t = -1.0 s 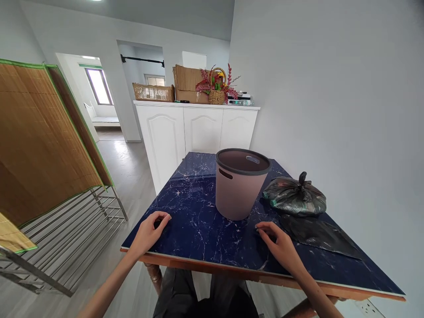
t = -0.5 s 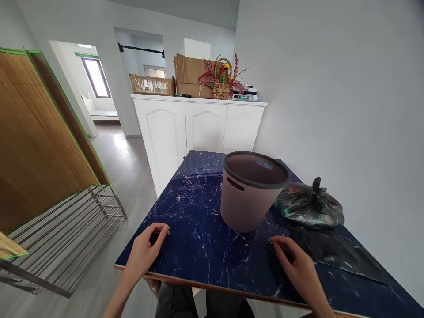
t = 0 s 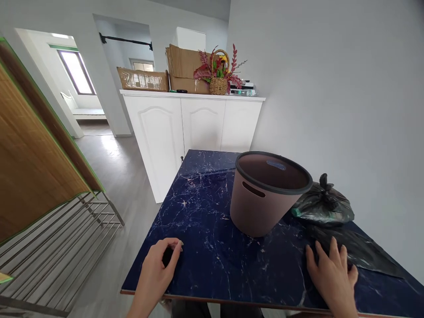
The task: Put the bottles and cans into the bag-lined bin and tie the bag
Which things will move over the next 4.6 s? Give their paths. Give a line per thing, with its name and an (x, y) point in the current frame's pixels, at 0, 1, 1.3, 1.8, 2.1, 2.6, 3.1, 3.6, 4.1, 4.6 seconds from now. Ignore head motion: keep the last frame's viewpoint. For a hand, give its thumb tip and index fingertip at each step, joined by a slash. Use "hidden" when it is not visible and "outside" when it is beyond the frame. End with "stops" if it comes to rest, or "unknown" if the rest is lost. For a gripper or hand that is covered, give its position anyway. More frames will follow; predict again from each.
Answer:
empty black plastic bin bag: (354, 250) (325, 240) (285, 259) (280, 279) (280, 296) outside (254, 269) (209, 294) outside (253, 229)
left hand: (182, 246)/(182, 245) (185, 243)/(183, 243) (207, 254)/(205, 250) (248, 302)/(236, 273) outside outside/(204, 310) (137, 297)/(153, 271) (57, 292)/(86, 265) (186, 252)/(178, 265) (148, 288)/(119, 257)
right hand: (309, 250)/(312, 243) (296, 251)/(292, 234) (327, 270)/(297, 250) (324, 276)/(287, 244) (323, 294)/(285, 254) (314, 297)/(295, 254) (358, 286)/(329, 254) (302, 274)/(297, 265) outside/(206, 288) (328, 188)/(334, 192)

